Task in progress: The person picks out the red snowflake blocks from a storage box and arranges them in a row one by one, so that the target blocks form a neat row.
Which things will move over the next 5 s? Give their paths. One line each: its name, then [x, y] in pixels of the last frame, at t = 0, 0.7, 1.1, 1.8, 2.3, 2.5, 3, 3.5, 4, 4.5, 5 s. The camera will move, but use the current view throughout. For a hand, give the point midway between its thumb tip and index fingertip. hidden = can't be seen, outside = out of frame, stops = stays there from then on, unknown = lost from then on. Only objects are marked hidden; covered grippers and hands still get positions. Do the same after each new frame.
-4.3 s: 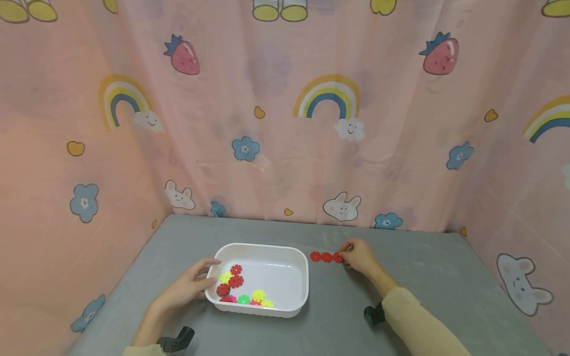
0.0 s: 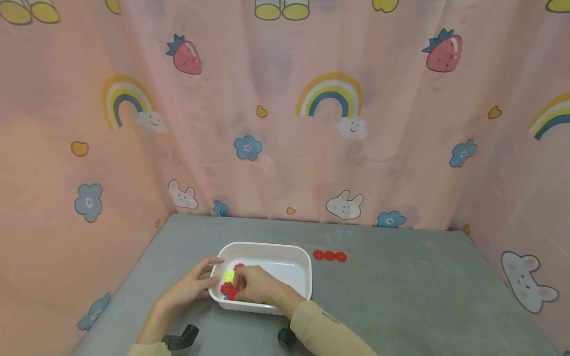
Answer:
red snowflake block: [232, 294] [244, 280] [260, 273] [306, 262] [337, 254] [345, 254] [353, 256] stops
right hand: [244, 292] [256, 278] [272, 271] [317, 261] [348, 252] [354, 251] [362, 252] [362, 251] [354, 238] [323, 235] [287, 248]

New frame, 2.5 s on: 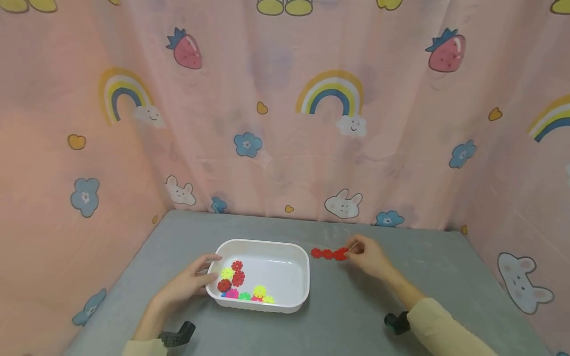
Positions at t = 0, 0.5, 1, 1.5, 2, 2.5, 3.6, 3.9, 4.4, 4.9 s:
right hand: [353, 250] [360, 251] [360, 250] [353, 237] [322, 233] [286, 246] [251, 271] [248, 277] stops

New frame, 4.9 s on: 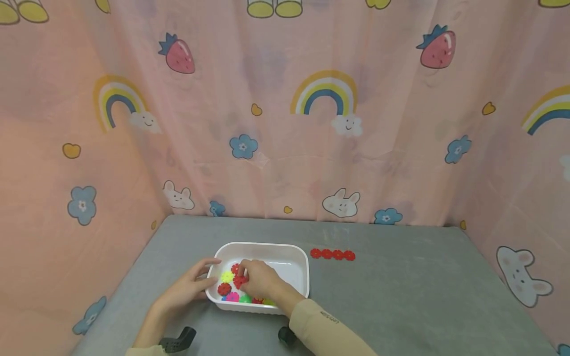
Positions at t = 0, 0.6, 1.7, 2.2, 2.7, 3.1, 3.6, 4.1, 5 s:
red snowflake block: [240, 282] [242, 278] [289, 266] [326, 258] [355, 253] [361, 254] [360, 256] [361, 257] hidden
right hand: [248, 283] [253, 273] [297, 264] [333, 257] [362, 250] [369, 251] [370, 252] [371, 252] [337, 245]

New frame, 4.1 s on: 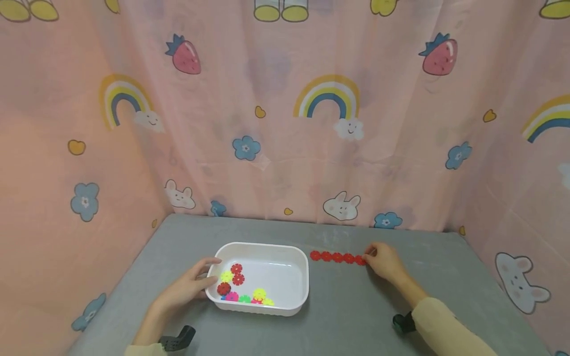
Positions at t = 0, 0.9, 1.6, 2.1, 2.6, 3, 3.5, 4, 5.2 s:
right hand: [371, 255] [338, 248] [301, 258] [281, 262] [271, 264] [261, 264] [254, 271] [250, 276] [247, 282]

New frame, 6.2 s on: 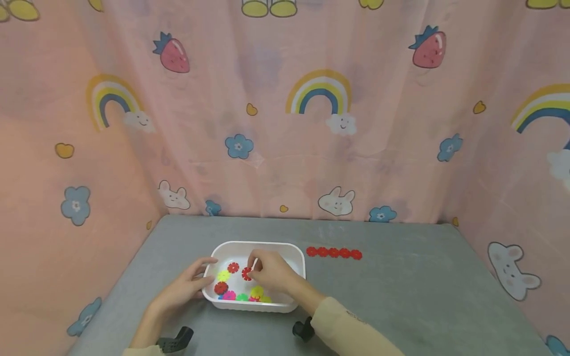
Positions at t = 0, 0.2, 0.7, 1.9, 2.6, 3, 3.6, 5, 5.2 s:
red snowflake block: [247, 274] [256, 272] [290, 261] [364, 249] [368, 255] stops
right hand: [257, 271] [266, 270] [300, 259] [373, 245] [377, 249] [376, 243] [346, 234] [249, 265] [241, 270]

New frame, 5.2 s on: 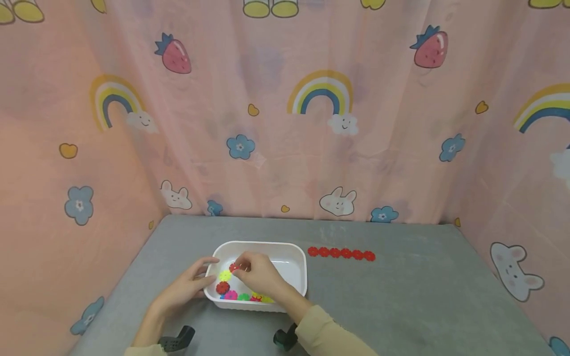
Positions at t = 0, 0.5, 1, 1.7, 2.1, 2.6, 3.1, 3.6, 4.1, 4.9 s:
red snowflake block: [223, 288] [223, 288] [221, 287] [224, 285] [229, 283] [243, 279] [256, 273] [277, 269] [304, 264] [352, 251]
right hand: [243, 270] [233, 278] [231, 284] [235, 283] [241, 281] [253, 277] [267, 271] [288, 266] [314, 260] [361, 248]

